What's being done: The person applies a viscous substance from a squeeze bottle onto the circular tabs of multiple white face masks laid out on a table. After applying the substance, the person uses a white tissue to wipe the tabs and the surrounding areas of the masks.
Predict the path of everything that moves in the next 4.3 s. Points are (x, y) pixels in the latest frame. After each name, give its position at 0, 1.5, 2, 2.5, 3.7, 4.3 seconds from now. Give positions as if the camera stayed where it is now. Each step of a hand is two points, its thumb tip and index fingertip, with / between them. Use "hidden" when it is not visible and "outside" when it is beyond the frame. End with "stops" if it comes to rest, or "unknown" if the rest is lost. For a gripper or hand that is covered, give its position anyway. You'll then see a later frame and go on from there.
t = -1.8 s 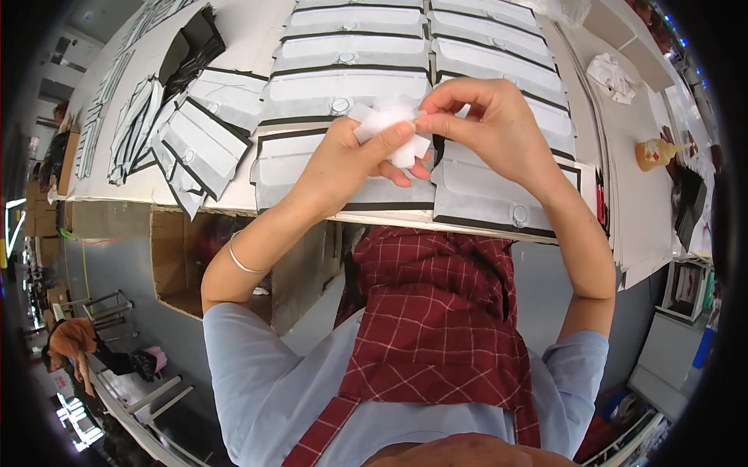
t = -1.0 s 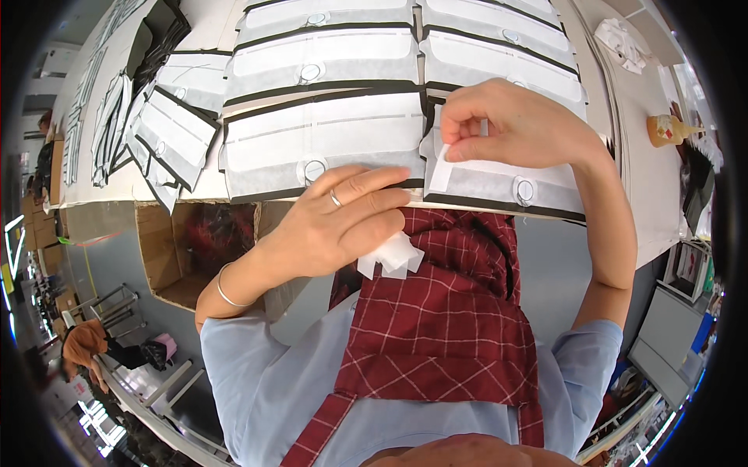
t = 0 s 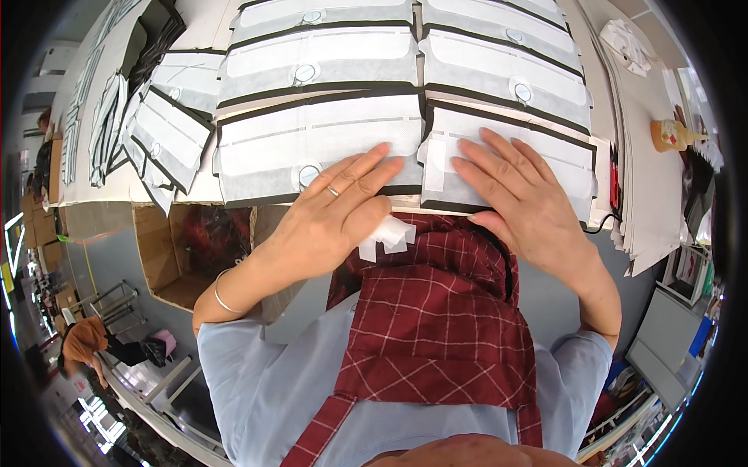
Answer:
bunch of white strips: (388, 236) (381, 249) (399, 242) (371, 196) (381, 94) (410, 126)
left hand: (373, 217)/(372, 208) (374, 222)/(371, 213) (389, 220)/(386, 214) (391, 192)/(396, 186) (363, 86)/(386, 79) (390, 110)/(402, 107)
right hand: (482, 216)/(463, 163) (421, 154)/(435, 151) (420, 141)/(435, 140) (483, 156)/(465, 136) (445, 50)/(452, 60) (446, 60)/(448, 67)

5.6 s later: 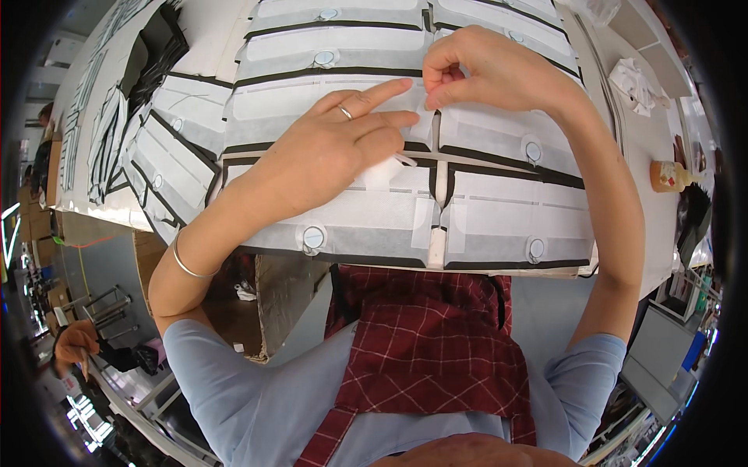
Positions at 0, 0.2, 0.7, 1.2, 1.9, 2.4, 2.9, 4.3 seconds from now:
bunch of white strips: (386, 172) (390, 177) (395, 177) (400, 135) (403, 97) (429, 115) (401, 61) (405, 126)
white strip: (421, 107) (422, 110) (422, 114) (423, 119) (425, 128) stops
left hand: (360, 155)/(380, 149) (365, 162)/(385, 158) (376, 161)/(394, 154) (419, 128)/(406, 145) (375, 85)/(406, 81) (393, 103)/(425, 96) (428, 60)/(418, 80) (390, 126)/(402, 117)
right hand: (436, 104)/(452, 95) (431, 100)/(448, 92) (431, 92)/(438, 77) (411, 105)/(412, 76) (445, 45)/(457, 55) (443, 52)/(455, 57) (460, 51)/(447, 44) (423, 50)/(448, 65)

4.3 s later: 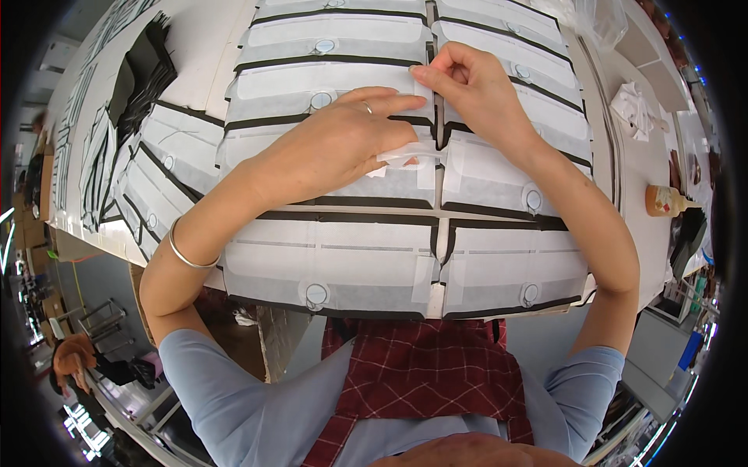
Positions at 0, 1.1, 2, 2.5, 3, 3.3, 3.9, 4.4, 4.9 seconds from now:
bunch of white strips: (400, 156) (402, 104) (377, 66) (396, 102) (403, 91) (410, 83) (424, 115) (452, 108) (422, 94)
white strip: hidden hidden (417, 24) (443, 62) (444, 56) (448, 47) (439, 61) (438, 62) hidden
left hand: (384, 157)/(396, 147) (426, 97)/(421, 109) (396, 51)/(397, 70) (411, 97)/(399, 101) (422, 83)/(419, 90) (422, 89)/(417, 91) (427, 123)/(426, 121) (466, 111)/(453, 119) (439, 95)/(434, 95)
right hand: (416, 73)/(442, 88) (426, 68)/(426, 75) (442, 23)/(447, 38) (455, 46)/(469, 50) (459, 45)/(462, 40) (449, 33)/(454, 36) (437, 47)/(450, 47) (437, 50)/(446, 43) (446, 50)/(446, 63)

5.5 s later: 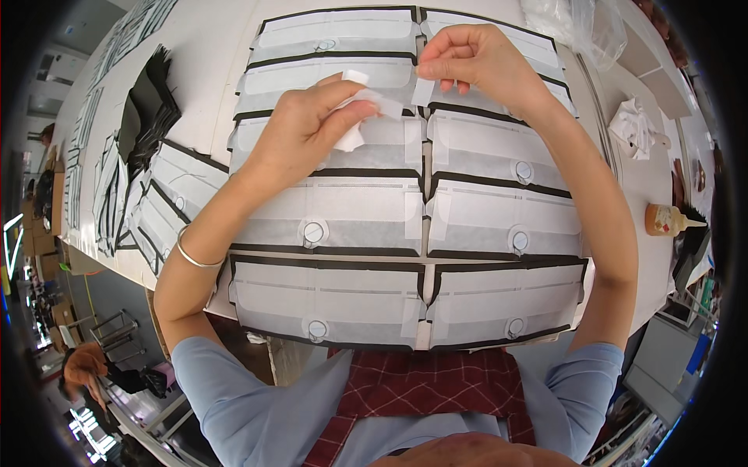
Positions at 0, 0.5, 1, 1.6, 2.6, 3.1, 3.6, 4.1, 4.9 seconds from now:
bunch of white strips: (360, 110) (398, 151) (416, 150) (408, 135) (430, 102) (421, 116) (397, 135) (375, 137) (375, 141)
white strip: (424, 91) (406, 94) (406, 94) hidden hidden hidden (417, 89) stops
white strip: hidden hidden hidden (411, 101) (436, 44) (438, 46) stops
left hand: (366, 115)/(365, 114) (409, 158)/(404, 152) (426, 157)/(417, 156) (414, 145)/(421, 142) (437, 108)/(430, 109) (436, 122)/(423, 123) (405, 144)/(403, 139) (382, 147)/(382, 142) (384, 147)/(384, 142)
right hand: (419, 72)/(423, 72) (400, 76)/(408, 74) (403, 79)/(410, 76) (419, 102)/(430, 110) (424, 30)/(426, 28) (427, 30)/(429, 26) (452, 52)/(449, 38) (468, 73)/(446, 53) (469, 81)/(447, 58)

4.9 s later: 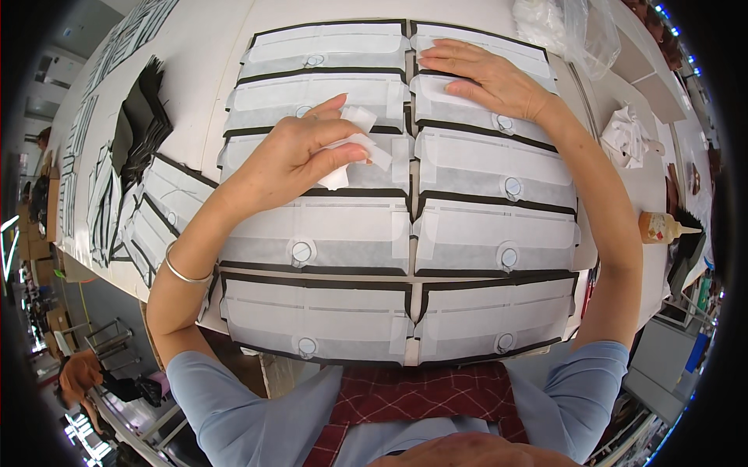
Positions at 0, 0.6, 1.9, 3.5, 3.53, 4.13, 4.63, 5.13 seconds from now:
bunch of white strips: (353, 146) (361, 140) (381, 97) (416, 113) (416, 113) (416, 106) (334, 139) (297, 339)
white strip: hidden hidden (398, 59) (393, 56) (393, 56) (391, 14) (382, 44) (285, 207)
left hand: (362, 152)/(363, 147) (373, 148)/(370, 146) (387, 91)/(379, 91) (422, 113)/(411, 118) (424, 111)/(414, 118) (428, 104)/(414, 115) (340, 135)/(338, 136) (306, 349)/(310, 339)
right hand: (450, 84)/(428, 62) (433, 69)/(422, 45) (395, 44)/(401, 51) (394, 41)/(402, 51) (395, 41)/(403, 51) (397, 6)/(399, 11) (399, 45)/(407, 47) (277, 188)/(289, 191)

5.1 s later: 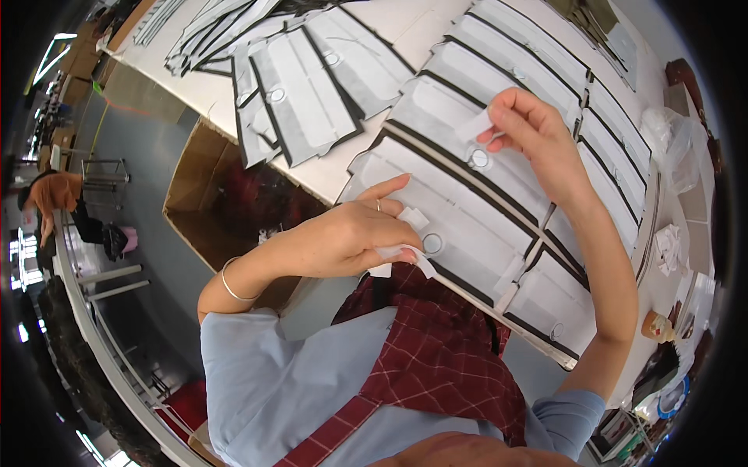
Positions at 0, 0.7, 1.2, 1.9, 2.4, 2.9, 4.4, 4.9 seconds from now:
bunch of white strips: (402, 248) (439, 281) (402, 262) (402, 250) (403, 225) (419, 175) (445, 128) (445, 121)
white strip: (473, 127) (372, 192) (380, 187) (387, 180) stops
white strip: hidden hidden hidden hidden (414, 179) (428, 98) hidden hidden
left hand: (410, 262)/(411, 255) (434, 296)/(431, 287) (394, 270)/(393, 261) (399, 258)/(402, 253) (410, 229)/(412, 225) (431, 183)/(432, 173) (449, 132)/(448, 124) (455, 119)/(445, 113)
right hand: (492, 108)/(487, 119) (394, 166)/(405, 175) (404, 161)/(416, 168) (441, 173)/(416, 155) (424, 164)/(434, 167) (433, 85)/(442, 89) (453, 54)/(461, 61) (451, 56)/(461, 59)

